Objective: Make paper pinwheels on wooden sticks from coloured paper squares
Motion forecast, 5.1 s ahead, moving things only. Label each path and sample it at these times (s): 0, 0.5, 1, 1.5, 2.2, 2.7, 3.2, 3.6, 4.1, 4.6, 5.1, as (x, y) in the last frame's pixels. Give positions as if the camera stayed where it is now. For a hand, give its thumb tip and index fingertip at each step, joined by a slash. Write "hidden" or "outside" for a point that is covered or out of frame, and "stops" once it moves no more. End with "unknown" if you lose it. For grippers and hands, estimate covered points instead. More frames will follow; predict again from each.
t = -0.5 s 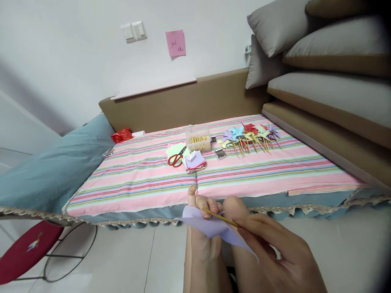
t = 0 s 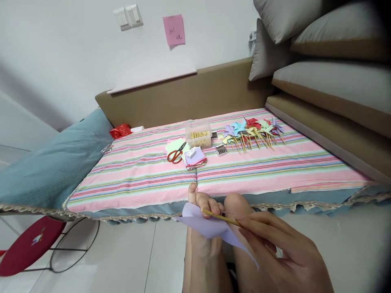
purple paper pinwheel head: (213, 227) (211, 223) (216, 219) (216, 216) (205, 218) (204, 217) (202, 218) (200, 221) (202, 224) stops
wooden stick: (229, 221) (283, 205) (295, 199) (237, 211) (228, 212) (226, 214) (227, 215) (227, 212) (225, 214) stops
left hand: (195, 202)/(196, 186) (197, 199)/(195, 183) (204, 206)/(199, 182) (200, 195)/(198, 185) (194, 195)/(193, 189) (190, 194)/(191, 190) (190, 192)/(191, 193) (192, 198)/(190, 198) stops
right hand: (243, 231)/(236, 223) (285, 204)/(279, 204) (290, 200)/(285, 198) (245, 219)/(233, 206) (240, 222)/(227, 209) (233, 223)/(222, 215) (236, 223)/(223, 212) (237, 223)/(229, 212) (239, 217)/(229, 215) stops

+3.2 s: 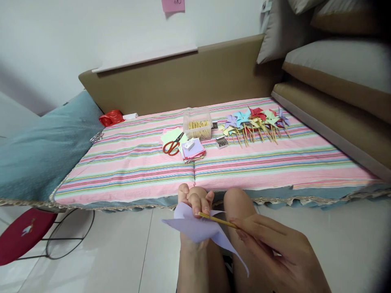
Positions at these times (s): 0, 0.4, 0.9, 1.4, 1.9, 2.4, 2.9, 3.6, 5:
purple paper pinwheel head: (202, 228) (200, 232) (202, 237) (202, 237) (202, 237) (202, 238) (203, 244) (214, 232) (203, 187)
wooden stick: (231, 224) (232, 222) (231, 227) (232, 226) (230, 227) (230, 227) (231, 231) (232, 225) (231, 207)
left hand: (187, 196)/(188, 196) (189, 205)/(188, 201) (193, 207)/(188, 203) (191, 207)/(189, 202) (193, 207)/(190, 202) (190, 204)/(189, 203) (186, 209)/(188, 206) (196, 205)/(189, 200) (173, 198)/(170, 182)
right hand: (241, 235)/(227, 221) (244, 235)/(235, 224) (248, 231)/(236, 230) (247, 232)/(237, 228) (249, 231)/(236, 229) (254, 229)/(238, 230) (250, 233)/(237, 238) (248, 231)/(237, 227) (245, 221)/(245, 221)

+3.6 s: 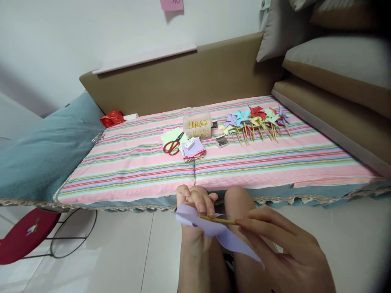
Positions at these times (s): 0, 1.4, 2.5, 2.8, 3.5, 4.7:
purple paper pinwheel head: (213, 229) (203, 186) (203, 179) (203, 178) (206, 182) (209, 174)
wooden stick: (231, 222) (231, 206) (232, 200) (232, 199) (235, 207) (231, 204)
left hand: (195, 202)/(189, 198) (172, 196)/(170, 181) (203, 191)/(201, 182) (203, 191)/(193, 176) (193, 185)/(190, 185) (220, 188)/(216, 187)
right hand: (247, 229)/(235, 224) (245, 219)/(244, 219) (251, 216)/(251, 217) (250, 216)/(250, 215) (248, 218)/(244, 224) (241, 219)/(237, 222)

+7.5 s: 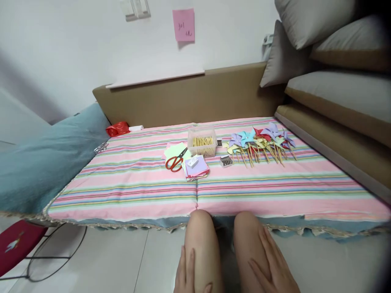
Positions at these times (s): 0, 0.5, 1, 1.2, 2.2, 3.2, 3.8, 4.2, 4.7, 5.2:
purple paper square with diagonal cuts: (197, 166) (197, 166) (197, 166) (197, 166) (197, 166) (198, 166) (203, 154) (202, 154) (219, 147) (216, 154)
small white box: (193, 162) (193, 162) (193, 162) (193, 162) (193, 162) (192, 164) (183, 156) (189, 157) (191, 158) (195, 159)
right hand: (253, 257)/(257, 232) (282, 272)/(277, 260) (277, 265)/(273, 254) (272, 254)/(268, 245) (206, 164)/(205, 164) (204, 166)/(207, 168) (214, 155)/(214, 158) (213, 154)/(209, 157) (229, 152)/(227, 152) (228, 154)/(228, 156)

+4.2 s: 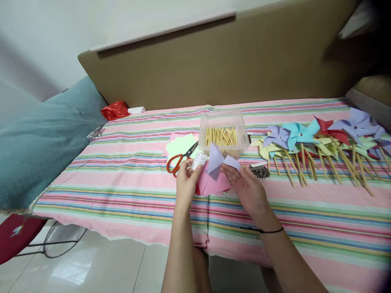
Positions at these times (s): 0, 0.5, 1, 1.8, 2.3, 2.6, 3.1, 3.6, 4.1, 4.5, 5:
purple paper square with diagonal cuts: (221, 162) (255, 155) (250, 168) (271, 178) (253, 178) (249, 175) (250, 175) (252, 175) (251, 174) (250, 172) (254, 176)
small white box: (199, 162) (203, 164) (210, 171) stops
left hand: (201, 164)/(197, 161) (205, 169)/(200, 163) (204, 157)/(208, 153) (238, 156)/(237, 156) (257, 178)/(229, 158) (256, 175)/(232, 159) (247, 167)/(231, 162) (258, 175)/(237, 162) (253, 173)/(236, 161) (252, 172)/(236, 162) (259, 177)/(240, 163)
right hand: (242, 166)/(234, 168) (276, 165)/(270, 165) (274, 171)/(273, 173) (285, 178)/(288, 181) (292, 168)/(286, 158) (281, 170)/(266, 169) (279, 186)/(263, 169) (268, 174)/(269, 166) (273, 174)/(276, 163) (268, 180)/(262, 177) (260, 177)/(263, 177)

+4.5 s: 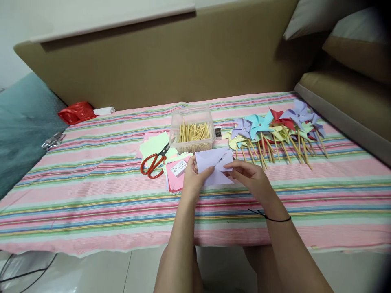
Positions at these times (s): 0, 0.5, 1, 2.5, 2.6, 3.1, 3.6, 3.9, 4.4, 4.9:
right hand: (229, 171)/(225, 169) (224, 169)/(228, 169) (223, 168)/(228, 168) (227, 163)/(228, 155) (223, 167)/(227, 156) (222, 169)/(228, 155) (233, 158)/(228, 156) (230, 164)/(228, 161) (227, 165)/(226, 164) (225, 166)/(228, 161)

